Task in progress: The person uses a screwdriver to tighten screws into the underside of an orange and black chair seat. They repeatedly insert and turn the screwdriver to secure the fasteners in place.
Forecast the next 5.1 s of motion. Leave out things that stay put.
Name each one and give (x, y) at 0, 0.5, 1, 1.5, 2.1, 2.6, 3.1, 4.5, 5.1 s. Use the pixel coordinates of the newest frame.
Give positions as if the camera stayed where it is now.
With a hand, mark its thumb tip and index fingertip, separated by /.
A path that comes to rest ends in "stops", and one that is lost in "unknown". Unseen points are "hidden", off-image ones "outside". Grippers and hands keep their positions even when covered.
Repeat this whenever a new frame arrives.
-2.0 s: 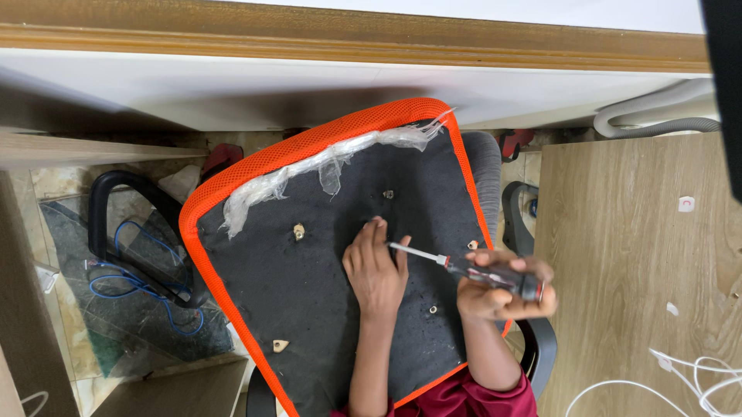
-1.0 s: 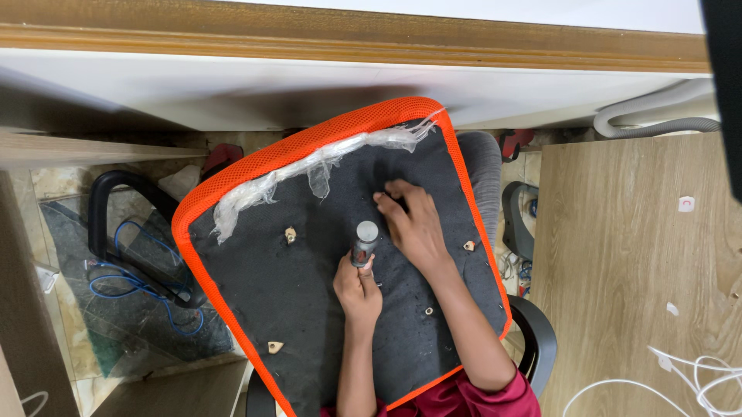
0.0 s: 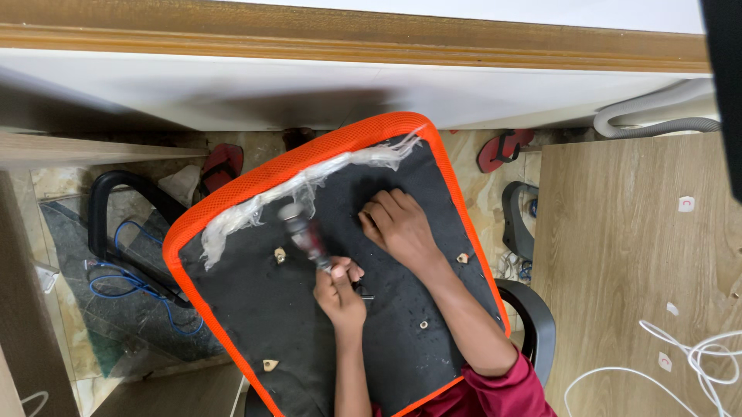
red and black screwdriver: (313, 247) (318, 253) (306, 247) (306, 246) (312, 244) (334, 234) (360, 225) (370, 222) (372, 222)
orange and black chair seat: (336, 278) (337, 282) (338, 281) (338, 280) (340, 280) (351, 274) (365, 269) stops
left hand: (337, 265)/(350, 262) (341, 277)/(353, 275) (334, 276)/(347, 274) (335, 273)/(345, 268) (339, 274)/(349, 269) (354, 264)/(365, 262) (374, 257)/(383, 255) (383, 254)/(391, 253) (383, 254)/(391, 252)
right hand: (362, 218)/(368, 210) (362, 227)/(364, 214) (357, 225)/(373, 210) (358, 222)/(365, 210) (365, 223)/(370, 211) (379, 214)/(391, 203) (404, 210)/(407, 198) stops

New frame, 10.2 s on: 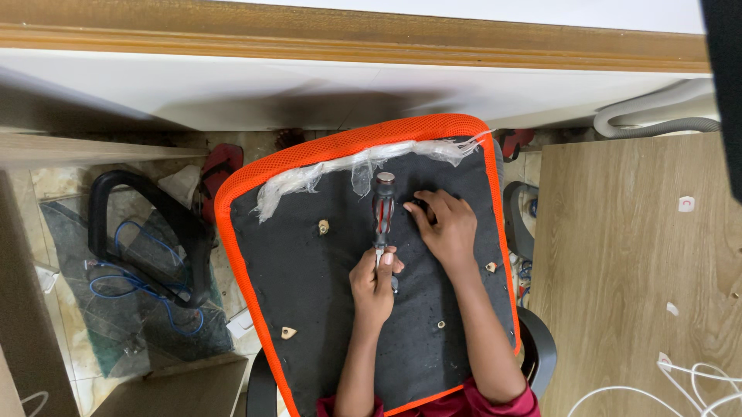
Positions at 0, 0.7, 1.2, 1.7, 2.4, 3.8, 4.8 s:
red and black screwdriver: (383, 222) (383, 222) (386, 223) (386, 224) (388, 223) (401, 220) (515, 223)
orange and black chair seat: (370, 266) (370, 266) (370, 266) (370, 266) (370, 266) (420, 270) (407, 270)
left hand: (389, 253)/(395, 249) (390, 252)/(396, 249) (390, 254)/(396, 250) (390, 254)/(396, 250) (392, 255)/(398, 251) (403, 252)/(408, 249) (427, 265)/(414, 240)
right hand: (406, 206)/(416, 195) (409, 207)/(414, 198) (406, 210)/(415, 198) (409, 207)/(416, 199) (407, 208)/(418, 200) (474, 207)/(482, 199) (519, 228)/(604, 209)

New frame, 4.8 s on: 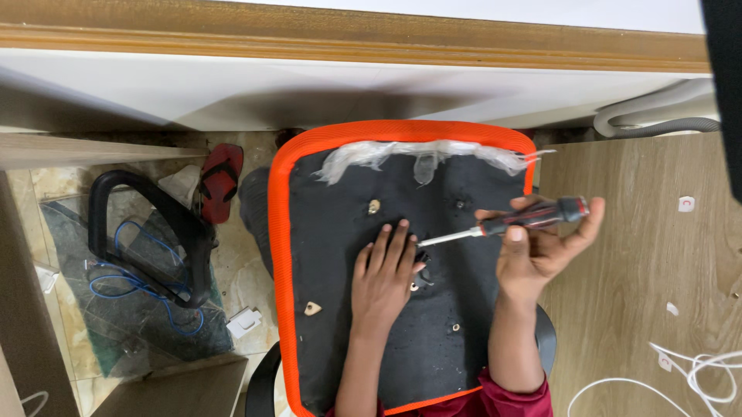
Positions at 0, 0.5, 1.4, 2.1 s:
red and black screwdriver: (510, 221) (489, 219) (451, 225) (443, 219)
orange and black chair seat: (403, 269) (358, 265) (341, 264) (341, 262)
small black screw: (459, 205) (459, 205) (459, 205) (383, 193)
left hand: (423, 264)/(410, 238) (384, 250)/(359, 240) (396, 240)/(388, 228) (390, 217)/(377, 198)
right hand: (514, 226)/(597, 207) (487, 224)/(561, 219) (446, 232)/(508, 242) (434, 224)/(491, 229)

